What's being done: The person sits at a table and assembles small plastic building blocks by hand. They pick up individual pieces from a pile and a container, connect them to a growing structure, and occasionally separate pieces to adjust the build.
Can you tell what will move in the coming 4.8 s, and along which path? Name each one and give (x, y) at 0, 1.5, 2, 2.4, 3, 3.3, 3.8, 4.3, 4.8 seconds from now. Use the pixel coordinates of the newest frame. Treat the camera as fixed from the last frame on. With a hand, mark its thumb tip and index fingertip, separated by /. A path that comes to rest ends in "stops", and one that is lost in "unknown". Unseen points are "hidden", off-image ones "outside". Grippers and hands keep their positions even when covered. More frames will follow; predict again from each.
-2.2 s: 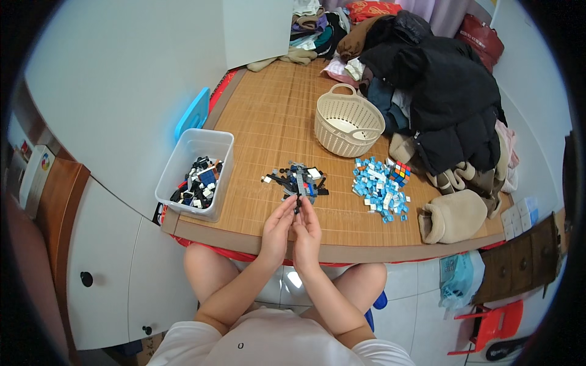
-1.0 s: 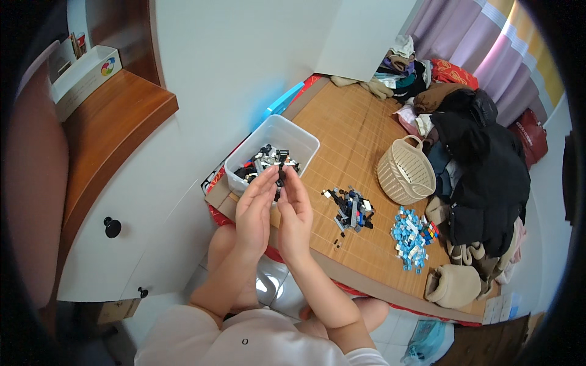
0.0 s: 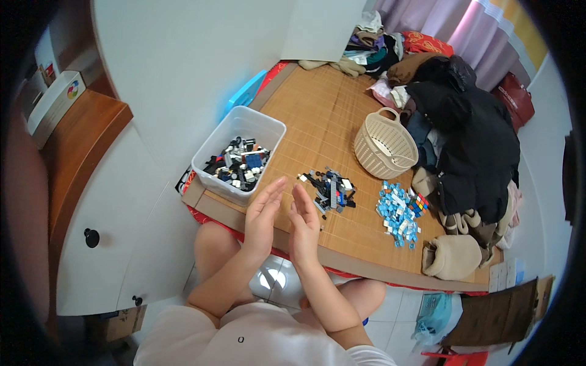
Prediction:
short grey block piece: (320, 209) (316, 227) (315, 225) (317, 223) (321, 217) (309, 205) (253, 169) hidden hidden
left hand: (277, 201)/(282, 179) (305, 230)/(315, 219) (311, 230)/(315, 215) (314, 230)/(317, 215) (313, 228)/(316, 211) (303, 221)/(304, 200) (246, 187)/(245, 162) (225, 185)/(221, 160) (293, 212)/(292, 190)
right hand: (293, 211)/(300, 186) (311, 245)/(325, 226) (312, 235)/(324, 218) (313, 235)/(327, 217) (317, 235)/(337, 216) (305, 226)/(324, 202) (253, 191)/(266, 159) (244, 190)/(255, 156) (301, 225)/(314, 200)

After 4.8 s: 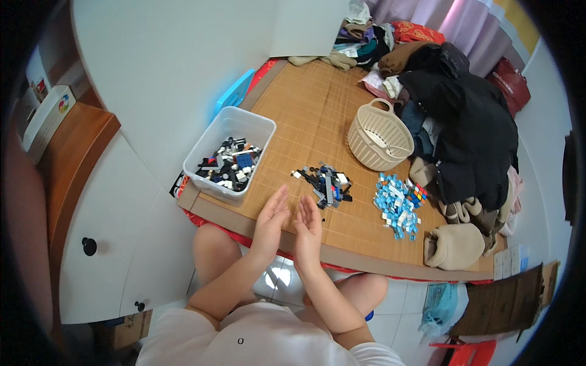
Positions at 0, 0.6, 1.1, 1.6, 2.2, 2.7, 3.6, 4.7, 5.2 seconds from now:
bunch of tiny black blocks: (323, 221) (323, 221) (318, 221) (319, 221) (320, 221) (309, 207) hidden hidden hidden
left hand: (286, 210)/(284, 188) (302, 226)/(301, 209) (315, 226)/(312, 209) (314, 219)/(313, 208) (312, 221)/(313, 208) (300, 213)/(302, 193) (204, 177)/(209, 156) (265, 190)/(269, 170) (304, 168)/(301, 159)
right hand: (296, 222)/(308, 197) (321, 234)/(331, 215) (314, 231)/(320, 212) (312, 229)/(319, 209) (313, 228)/(321, 210) (305, 221)/(311, 196) (233, 189)/(235, 155) (291, 204)/(300, 175) (344, 200)/(354, 186)

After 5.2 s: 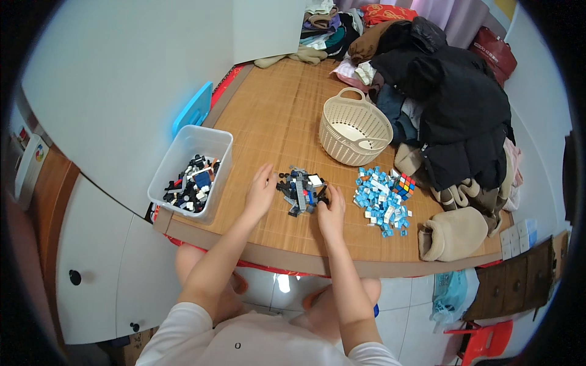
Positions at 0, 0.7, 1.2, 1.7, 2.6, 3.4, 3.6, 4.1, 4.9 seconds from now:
pile of black, grey and white blocks: (301, 190) (299, 200) (295, 215) stops
long light grey block strip: hidden (285, 239) (285, 239) (285, 239) (296, 237) (301, 237) (302, 237) (300, 238) (210, 203)
left hand: (274, 176)/(272, 166) (302, 185)/(306, 176) (278, 207)/(285, 197) (273, 243)/(280, 231) (291, 247)/(294, 231) (295, 245)/(299, 231) (296, 249)/(300, 233) (293, 249)/(297, 232) (208, 224)/(205, 199)
right hand: (323, 203)/(331, 186) (309, 186)/(312, 178) (317, 205)/(322, 191) (294, 265)/(307, 245) (295, 252)/(306, 234) (302, 246)/(306, 233) (301, 248)/(306, 234) (302, 249)/(307, 234) (215, 220)/(217, 196)

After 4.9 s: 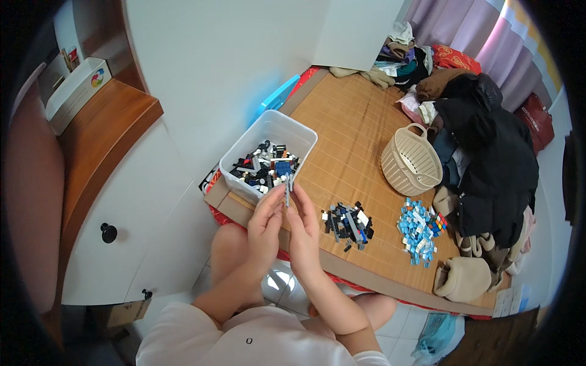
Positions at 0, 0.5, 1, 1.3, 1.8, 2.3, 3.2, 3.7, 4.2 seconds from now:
left hand: (278, 212)/(282, 187) (262, 207)/(259, 175) (319, 234)/(320, 214) (318, 238)/(318, 220) (322, 243)/(322, 223) (341, 244)/(344, 228) (339, 245)/(343, 227) (337, 246)/(338, 231) (337, 245)/(338, 231)
right hand: (290, 210)/(296, 188) (277, 199)/(281, 174) (327, 246)/(338, 228) (339, 259)/(351, 246) (333, 249)/(346, 235) (335, 248)/(348, 234) stops

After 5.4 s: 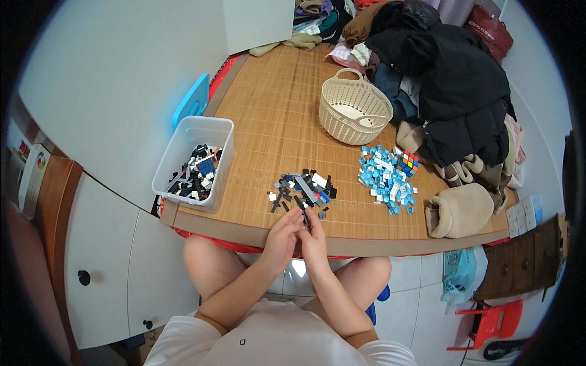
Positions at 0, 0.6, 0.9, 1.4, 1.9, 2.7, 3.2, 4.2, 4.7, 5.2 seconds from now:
long dark grey block plate: (306, 217) (306, 219) (306, 218) (281, 200) (198, 174) hidden hidden hidden hidden hidden
left hand: (298, 223)/(298, 209) (297, 223)/(298, 211) (301, 227)/(304, 213) (271, 220)/(276, 198) (190, 196)/(196, 173) (252, 210)/(256, 189) (281, 223)/(282, 206) (290, 216)/(290, 203) stops
right hand: (300, 228)/(306, 210) (300, 229)/(306, 211) (303, 231)/(309, 212) (280, 223)/(285, 195) (199, 198)/(204, 167) (271, 220)/(278, 191) (296, 222)/(304, 202) (292, 218)/(299, 201) (293, 219)/(298, 201) (298, 220)/(299, 202)

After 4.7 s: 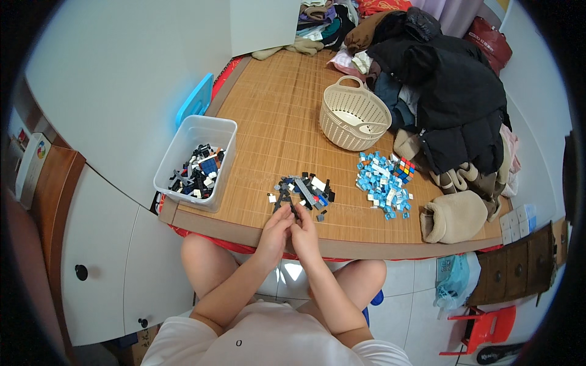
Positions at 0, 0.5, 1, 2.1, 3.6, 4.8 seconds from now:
thin black block strip: (293, 210) (295, 211) (284, 201) hidden hidden hidden
left hand: (290, 219)/(289, 206) (292, 220)/(292, 207) (280, 220)/(278, 199) (192, 198)/(186, 172) (272, 212)/(278, 195) (276, 213)/(276, 197)
right hand: (291, 221)/(297, 204) (296, 222)/(297, 205) (288, 217)/(291, 195) (215, 202)/(217, 169) (275, 218)/(284, 198) (278, 217)/(284, 198)

